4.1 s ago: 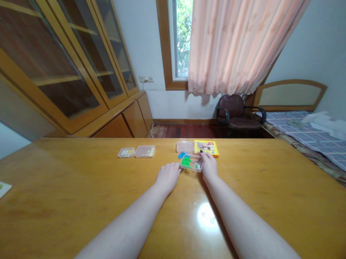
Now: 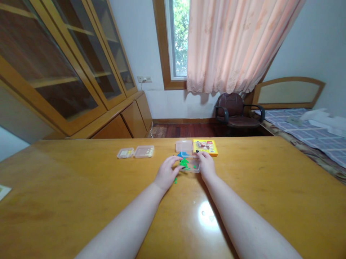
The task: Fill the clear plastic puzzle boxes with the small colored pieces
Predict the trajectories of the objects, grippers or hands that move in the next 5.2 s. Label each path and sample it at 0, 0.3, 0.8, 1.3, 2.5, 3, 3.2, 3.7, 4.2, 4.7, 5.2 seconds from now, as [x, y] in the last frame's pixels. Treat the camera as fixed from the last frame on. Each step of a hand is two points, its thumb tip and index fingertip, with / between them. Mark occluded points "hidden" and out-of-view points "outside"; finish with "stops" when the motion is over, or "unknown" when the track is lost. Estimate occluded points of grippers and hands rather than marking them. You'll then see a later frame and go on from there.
left hand: [181, 165]/[181, 159] [174, 166]/[173, 165] [175, 179]/[175, 175] [180, 176]/[180, 176] [175, 168]/[174, 168] [173, 163]/[172, 166] [174, 162]/[176, 161] [185, 174]/[187, 172] [184, 175]/[182, 175] [176, 164]/[179, 160] [182, 176]/[177, 171]
right hand: [197, 153]/[197, 156] [199, 152]/[198, 155] [200, 151]/[198, 155] [199, 151]/[198, 154] [200, 152]/[199, 154] [199, 152]/[198, 154] [194, 154]/[195, 158] [205, 151]/[203, 152] [203, 151]/[202, 153] [195, 154]/[195, 157] [201, 151]/[199, 153]

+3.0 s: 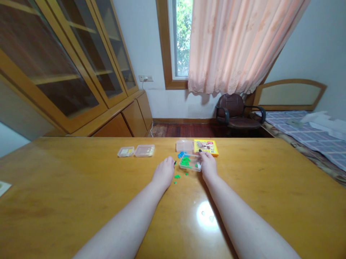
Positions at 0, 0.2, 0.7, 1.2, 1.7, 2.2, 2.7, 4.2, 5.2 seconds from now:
left hand: [173, 163]/[173, 165] [175, 161]/[177, 161] [185, 173]/[187, 172] [184, 175]/[183, 175] [177, 164]/[179, 160] [182, 176]/[178, 170] [180, 172]/[177, 174] [185, 179]/[184, 177] [183, 174]/[183, 173]

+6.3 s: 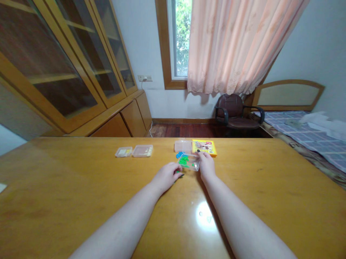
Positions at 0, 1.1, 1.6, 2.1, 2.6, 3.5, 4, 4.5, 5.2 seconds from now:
left hand: [182, 174]/[182, 173] [182, 174]/[181, 173] [182, 170]/[181, 171] [180, 168]/[183, 163] [181, 172]/[180, 170] [175, 162]/[175, 161] [180, 175]/[178, 172] [177, 174]/[175, 174] [178, 173]/[175, 173]

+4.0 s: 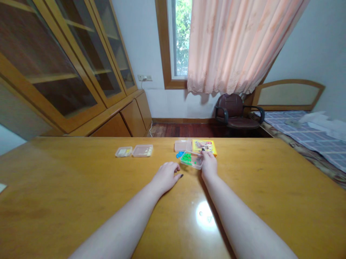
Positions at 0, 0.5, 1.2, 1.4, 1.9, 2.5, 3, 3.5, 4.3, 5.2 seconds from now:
left hand: [181, 175]/[179, 171] [178, 174]/[176, 174] [179, 173]/[176, 173] [177, 174]/[175, 174] [177, 167]/[177, 168] [172, 168]/[172, 170] [173, 180]/[173, 179] [175, 173]/[174, 174] [166, 160]/[169, 154] [189, 176]/[191, 171]

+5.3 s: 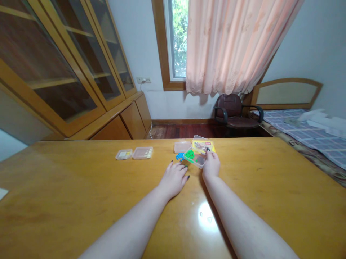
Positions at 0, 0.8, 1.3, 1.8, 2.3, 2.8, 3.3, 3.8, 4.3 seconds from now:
clear plastic hinged box: [196, 157] [194, 158] [189, 164] [190, 163] [187, 161] [186, 161] [183, 159] [181, 157] [158, 153]
left hand: [188, 177]/[190, 170] [182, 171]/[185, 170] [171, 161]/[174, 159] [172, 160]/[175, 156] [184, 167]/[178, 151] [181, 166]/[173, 149] [177, 158]/[178, 155] [176, 157]/[176, 153] [156, 154]/[149, 146]
right hand: [208, 150]/[205, 153] [206, 152]/[203, 153] [196, 153]/[197, 157] [199, 152]/[198, 156] [198, 151]/[194, 148] [195, 152]/[190, 152] [189, 156]/[189, 151] [183, 162]/[182, 160] [184, 159]/[184, 161]

